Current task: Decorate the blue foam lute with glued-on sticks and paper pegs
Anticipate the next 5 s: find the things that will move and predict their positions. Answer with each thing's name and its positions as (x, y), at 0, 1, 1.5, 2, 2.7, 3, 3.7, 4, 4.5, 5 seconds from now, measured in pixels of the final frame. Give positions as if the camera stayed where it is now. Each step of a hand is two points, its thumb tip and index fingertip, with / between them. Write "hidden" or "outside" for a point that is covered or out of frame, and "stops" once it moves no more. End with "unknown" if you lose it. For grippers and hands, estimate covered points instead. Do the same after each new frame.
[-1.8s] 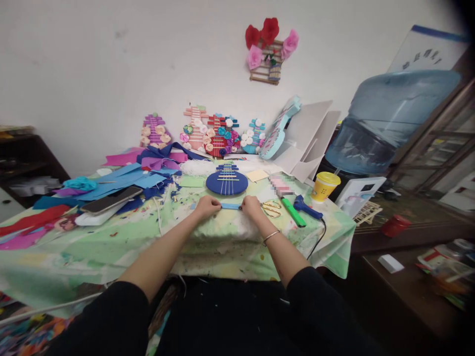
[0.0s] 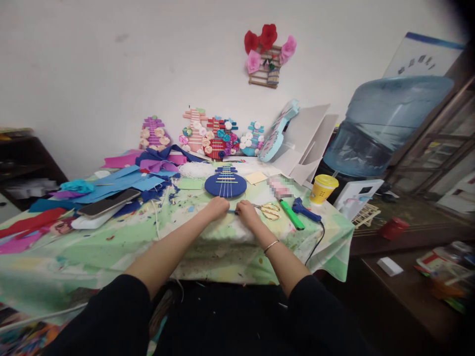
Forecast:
light blue paper strip: (232, 211) (230, 209) (226, 200) (224, 205) (225, 206) (226, 207) (224, 208) (222, 210) (227, 214) (227, 217)
left hand: (224, 210)/(225, 213) (222, 208)/(225, 209) (227, 199)/(223, 198) (223, 199)/(222, 199) (222, 196)/(225, 196) (224, 197)/(226, 196) (222, 198)/(217, 192) (219, 199)/(215, 199) (218, 217)/(223, 216) (218, 219)/(221, 220)
right hand: (240, 210)/(237, 213) (240, 211)/(236, 209) (236, 215)/(233, 211) (229, 218)/(231, 216) (233, 222)/(230, 223) (234, 224)/(231, 225) (226, 220)/(232, 222) (223, 223)/(221, 223) (240, 213)/(234, 215) (238, 216)/(232, 217)

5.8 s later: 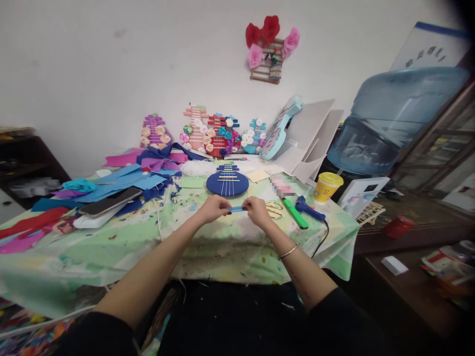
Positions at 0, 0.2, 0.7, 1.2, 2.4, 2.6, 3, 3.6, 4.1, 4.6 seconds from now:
light blue paper strip: (236, 210) (236, 211) (236, 212) (236, 215) (233, 217) (232, 217) (233, 216) (232, 215) (231, 216) (227, 216)
left hand: (230, 211)/(232, 212) (230, 216)/(234, 212) (235, 215)/(233, 215) (232, 215)/(237, 218) (221, 215)/(225, 217) (221, 214)/(224, 218) (220, 214)/(221, 215) (221, 214)/(225, 211) (221, 213)/(226, 211) (220, 214)/(224, 215)
right hand: (249, 207)/(241, 208) (249, 208)/(243, 209) (244, 211)/(238, 211) (239, 215)/(239, 214) (244, 217)/(240, 217) (245, 217)/(240, 217) (246, 215)/(244, 214) (244, 214)/(240, 214) (243, 215)/(239, 203) (234, 214)/(231, 212)

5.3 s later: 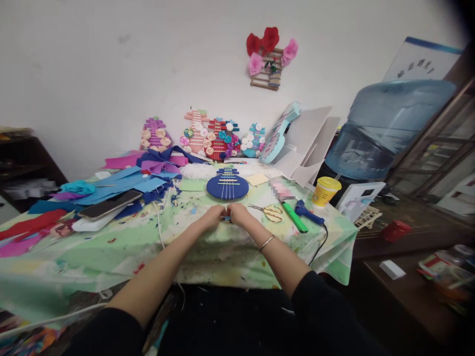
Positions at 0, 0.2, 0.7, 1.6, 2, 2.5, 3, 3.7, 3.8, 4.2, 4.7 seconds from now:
light blue paper strip: (227, 219) (227, 218) (226, 208) (230, 209) (230, 208) (232, 213) (233, 212) (238, 210) (238, 211) (237, 212) (242, 205)
left hand: (219, 218)/(224, 218) (219, 216)/(223, 218) (220, 204)/(223, 207) (231, 196)/(233, 198) (233, 200)/(230, 198) (234, 198)/(232, 201) (235, 197)/(234, 199) (241, 219)/(236, 194) (240, 218)/(235, 197) (241, 222)/(240, 201) (239, 222)/(236, 224)
right hand: (233, 218)/(229, 216) (234, 216)/(231, 216) (232, 211)/(229, 209) (231, 213)/(228, 210) (231, 213)/(230, 212) (231, 213)/(232, 211) (230, 212)/(233, 211) (237, 211)/(239, 211) (237, 212)/(238, 212) (236, 213)/(237, 213) (239, 208)/(241, 206)

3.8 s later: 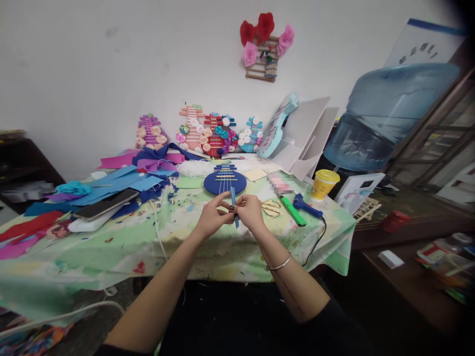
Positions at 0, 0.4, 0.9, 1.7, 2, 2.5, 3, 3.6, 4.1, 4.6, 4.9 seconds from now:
light blue paper strip: (235, 207) (233, 208) (238, 201) (234, 196) (233, 193) (233, 196) (230, 194) (232, 196) stops
dark blue hot glue gun: (305, 206) (305, 206) (305, 206) (305, 206) (305, 206) (305, 206) (305, 206) (303, 205) (293, 196) (257, 197) (249, 193)
left hand: (237, 214)/(231, 193) (238, 218)/(236, 197) (236, 217)/(233, 220) (233, 201)/(231, 201) (234, 197)/(233, 194) (234, 198)/(233, 197) (233, 196)/(231, 196) (235, 198)/(232, 198) (235, 199)/(234, 199) stops
right hand: (234, 208)/(235, 208) (233, 209)/(234, 209) (235, 204)/(238, 202) (233, 194)/(234, 194) (234, 192)/(233, 191) (233, 195)/(233, 193) (274, 206)/(273, 203) (308, 213)/(307, 207) (297, 208)/(297, 196) (258, 205)/(256, 204) (247, 200)/(246, 204)

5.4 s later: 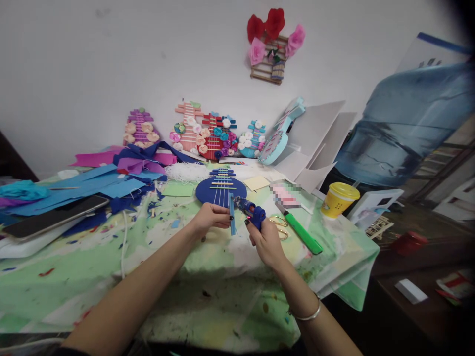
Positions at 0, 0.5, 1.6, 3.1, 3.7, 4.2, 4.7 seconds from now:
dark blue hot glue gun: (252, 211) (253, 211) (256, 217) (261, 221) (261, 224) (262, 224) (262, 219)
right hand: (248, 221)/(246, 225) (249, 221)/(248, 228) (254, 229)/(259, 244) (259, 235)/(261, 242) (259, 239)/(262, 247) (260, 238)/(263, 245) (259, 232)/(265, 240)

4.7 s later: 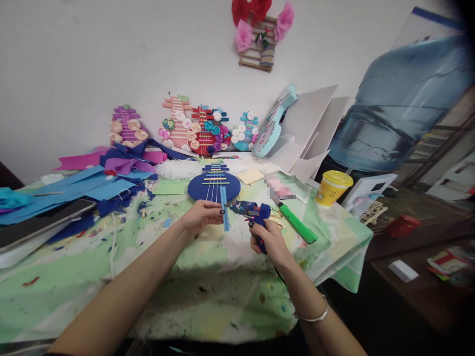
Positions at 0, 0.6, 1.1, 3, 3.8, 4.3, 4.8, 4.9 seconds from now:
dark blue hot glue gun: (252, 212) (254, 221) (254, 224) hidden (315, 225) (321, 233) stops
left hand: (225, 211)/(226, 210) (224, 210)/(224, 208) stops
right hand: (251, 225)/(257, 233) (254, 236)/(254, 239) (254, 239)/(256, 245) unknown

